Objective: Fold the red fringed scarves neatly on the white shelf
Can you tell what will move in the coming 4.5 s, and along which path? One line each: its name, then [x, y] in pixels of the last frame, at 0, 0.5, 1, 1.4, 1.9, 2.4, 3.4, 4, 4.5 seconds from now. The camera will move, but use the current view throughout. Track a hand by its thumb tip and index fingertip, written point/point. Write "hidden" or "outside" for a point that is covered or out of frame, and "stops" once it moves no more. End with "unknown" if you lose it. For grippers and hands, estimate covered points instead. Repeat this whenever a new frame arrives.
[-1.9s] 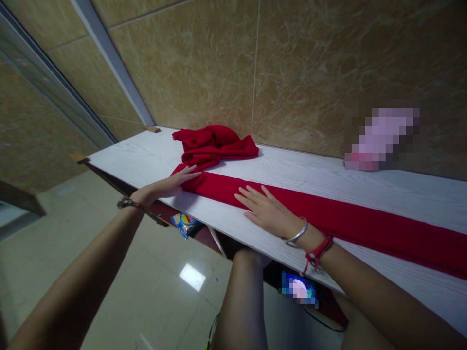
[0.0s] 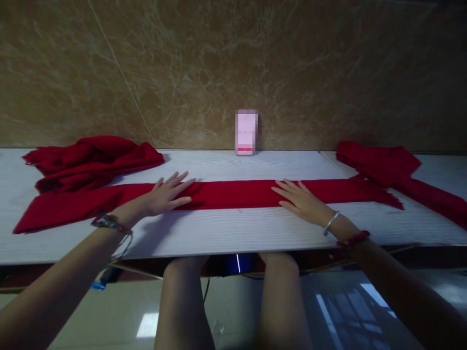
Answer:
red fringed scarf: [237, 194] [245, 195] [249, 196] [247, 195] [246, 195] [244, 194] [245, 198] stops
left hand: [191, 195]/[193, 180] [244, 198]/[246, 185] [245, 200]/[247, 185] [248, 207]/[245, 184] [242, 207]/[247, 193] [225, 202]/[237, 197] [231, 208]/[236, 203] [235, 212]/[234, 193] [219, 207]/[215, 189]
right hand: [279, 200]/[269, 189] [297, 194]/[289, 184] unknown

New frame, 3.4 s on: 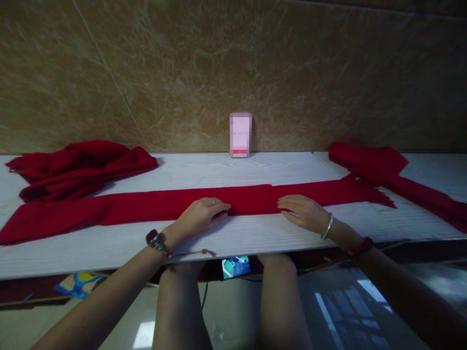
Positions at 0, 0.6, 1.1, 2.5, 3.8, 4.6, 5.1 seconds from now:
red fringed scarf: [241, 200] [240, 201] [238, 201] [225, 203] [237, 201] [230, 195] [227, 198]
left hand: [227, 211]/[232, 206] [231, 214]/[230, 196] [215, 210]/[211, 192] [140, 227]/[151, 209] [225, 219]/[233, 207] [229, 157]/[241, 165] [241, 185]/[243, 180]
right hand: [281, 209]/[273, 207] [260, 206]/[253, 193] [263, 211]/[255, 196] [171, 225]/[163, 210] unknown

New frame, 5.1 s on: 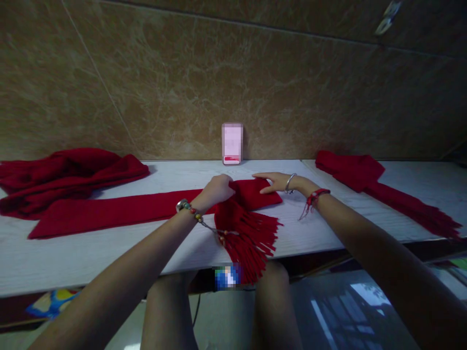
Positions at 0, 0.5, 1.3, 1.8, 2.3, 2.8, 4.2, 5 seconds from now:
red fringed scarf: [219, 206] [168, 194] [203, 214] [207, 205] [208, 206] [221, 202] [217, 198] [216, 199]
right hand: [259, 193]/[249, 181] [227, 200]/[226, 194] [267, 212]/[259, 209] [311, 181]/[302, 177] [295, 199]/[282, 191] [269, 200]/[258, 192] [245, 200]/[239, 202] [244, 206]/[242, 209]

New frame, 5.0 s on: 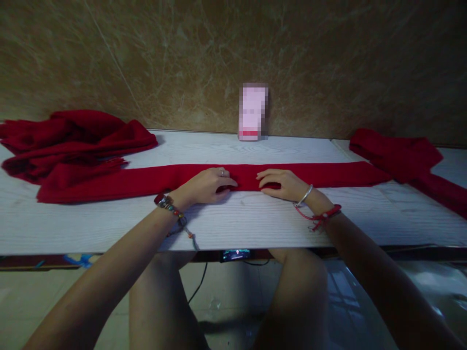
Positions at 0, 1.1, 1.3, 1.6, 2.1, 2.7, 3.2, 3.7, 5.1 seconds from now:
left hand: [230, 190]/[237, 188] [237, 200]/[243, 189] [237, 198]/[244, 187] [290, 190]/[294, 179] [297, 195]/[299, 184] [295, 193]/[299, 182] [295, 194]/[301, 184] stops
right hand: [261, 188]/[258, 191] [295, 177]/[290, 167] [335, 176]/[333, 168] [357, 172]/[358, 166] [373, 176]/[370, 168] unknown

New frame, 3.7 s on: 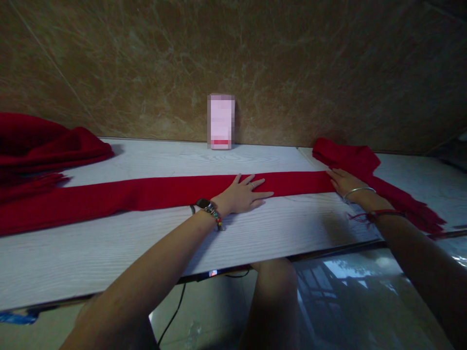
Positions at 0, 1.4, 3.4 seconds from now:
right hand: [330, 179]/[325, 172] [309, 189]/[297, 183] [341, 181]/[336, 175]

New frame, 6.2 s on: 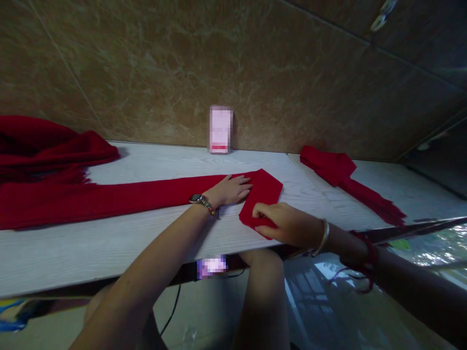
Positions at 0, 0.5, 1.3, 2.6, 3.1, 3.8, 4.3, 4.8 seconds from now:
red fringed scarf: [197, 190] [195, 190] [195, 189] [196, 188] [217, 181] stops
left hand: [248, 192]/[253, 188] [246, 184]/[245, 183] [246, 186]/[246, 177] [242, 185]/[241, 175] [211, 181]/[210, 171] [208, 182]/[208, 172] [208, 180]/[208, 170] [191, 178]/[189, 170]
right hand: [258, 228]/[253, 224] [263, 182]/[260, 170] [263, 171]/[261, 164] [247, 188]/[243, 178] [264, 180]/[260, 172] [229, 190]/[223, 179] [230, 183]/[223, 176] [237, 180]/[230, 177]

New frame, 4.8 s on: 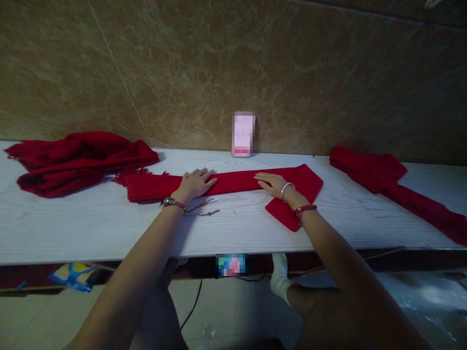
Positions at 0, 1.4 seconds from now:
red fringed scarf: [237, 182] [224, 181]
left hand: [215, 178]/[213, 171] [111, 181]/[119, 171]
right hand: [258, 181]/[251, 178] [209, 204]/[202, 192]

